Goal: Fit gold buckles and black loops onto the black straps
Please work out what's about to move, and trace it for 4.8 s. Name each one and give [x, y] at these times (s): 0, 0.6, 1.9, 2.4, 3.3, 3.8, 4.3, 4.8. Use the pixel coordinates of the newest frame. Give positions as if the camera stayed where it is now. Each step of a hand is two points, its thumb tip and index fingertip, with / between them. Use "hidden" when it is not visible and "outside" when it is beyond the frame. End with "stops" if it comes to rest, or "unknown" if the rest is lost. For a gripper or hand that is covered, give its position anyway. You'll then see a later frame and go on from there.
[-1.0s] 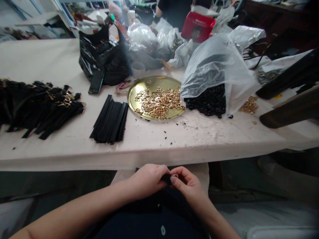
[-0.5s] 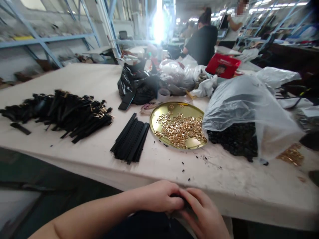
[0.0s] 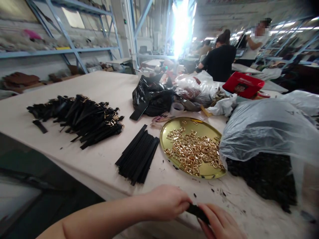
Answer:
black strap with gold buckle: [195, 211] [188, 193] stops
black strap: hidden hidden [199, 231] outside outside [202, 237] outside outside
small black loop: hidden hidden [290, 202] [262, 221] outside [222, 233] outside outside
left hand: [187, 205]/[190, 204] [158, 150]/[152, 148] [216, 230]/[219, 236] outside outside outside outside outside
right hand: [200, 217]/[199, 202] [219, 205]/[217, 194] [285, 204]/[285, 202] [268, 227]/[260, 215] outside outside/[224, 238] outside/[213, 236] outside

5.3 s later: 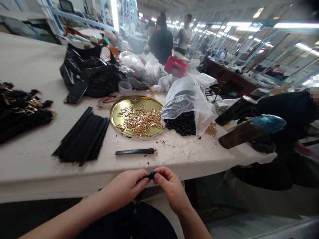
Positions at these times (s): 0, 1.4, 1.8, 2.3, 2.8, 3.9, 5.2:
black strap: [147, 177] [132, 146] [141, 159] [141, 168] [148, 162] [147, 172] [153, 174]
gold buckle: hidden [155, 125] [149, 159] [150, 174] [159, 166] [151, 170] [150, 170]
left hand: [148, 181]/[147, 188] [135, 147]/[135, 155] [149, 160]/[146, 163] [147, 173]/[146, 175] [148, 166]/[147, 173] [145, 174]/[150, 175] [153, 175]/[150, 174]
right hand: [155, 175]/[154, 173] [155, 126]/[154, 128] [148, 160]/[146, 163] [157, 182]/[156, 178] [159, 166]/[158, 162] [152, 171]/[151, 166] [156, 178]/[151, 177]

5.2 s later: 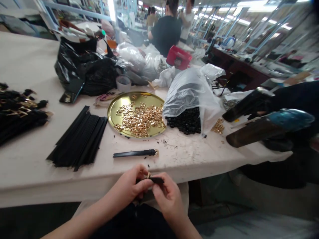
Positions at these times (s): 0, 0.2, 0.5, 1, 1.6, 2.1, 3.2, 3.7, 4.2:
black strap: [153, 180] [151, 175] [149, 167] [149, 162] [143, 177] [147, 176] [139, 186] [140, 202] [141, 203]
gold buckle: [149, 176] [149, 170] hidden hidden hidden hidden [152, 181] [156, 197] [158, 202]
small black loop: hidden hidden [186, 131] [162, 161] [158, 172] [154, 174] [146, 184] [150, 197] [151, 201]
left hand: [152, 182]/[150, 179] [153, 175]/[152, 179] [151, 167]/[148, 174] [151, 164]/[151, 168] [145, 178]/[146, 181] [147, 179]/[150, 174] [143, 187]/[145, 185] [137, 213]/[144, 198] [141, 211]/[139, 207]
right hand: [155, 186]/[150, 184] [181, 156]/[177, 154] [187, 133]/[186, 132] [164, 161]/[163, 162] [160, 173]/[159, 172] [155, 176]/[157, 168] [148, 186]/[153, 189] [143, 200]/[149, 191] [146, 202]/[148, 199]

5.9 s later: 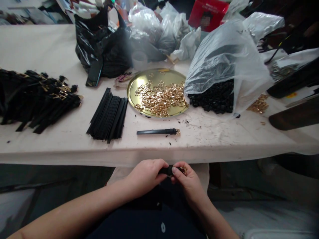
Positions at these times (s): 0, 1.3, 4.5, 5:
black strap: [165, 171] [166, 182] hidden hidden
left hand: [164, 176]/[167, 169] [163, 184]/[166, 182] unknown
right hand: [173, 168]/[175, 169] [171, 181]/[169, 181] unknown

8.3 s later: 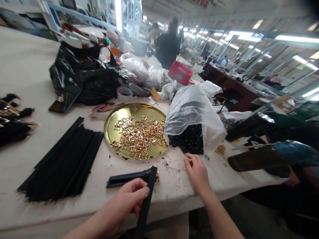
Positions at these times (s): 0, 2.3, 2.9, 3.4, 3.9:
black strap: [146, 204] [152, 219] [124, 183] [112, 206] outside
small black loop: [185, 156] [159, 218] hidden hidden hidden
gold buckle: hidden hidden [151, 153] [153, 161] [166, 214]
right hand: [186, 159]/[185, 155] [156, 223]/[155, 214] [151, 156]/[151, 156] [153, 162]/[156, 163] [167, 214]/[166, 214]

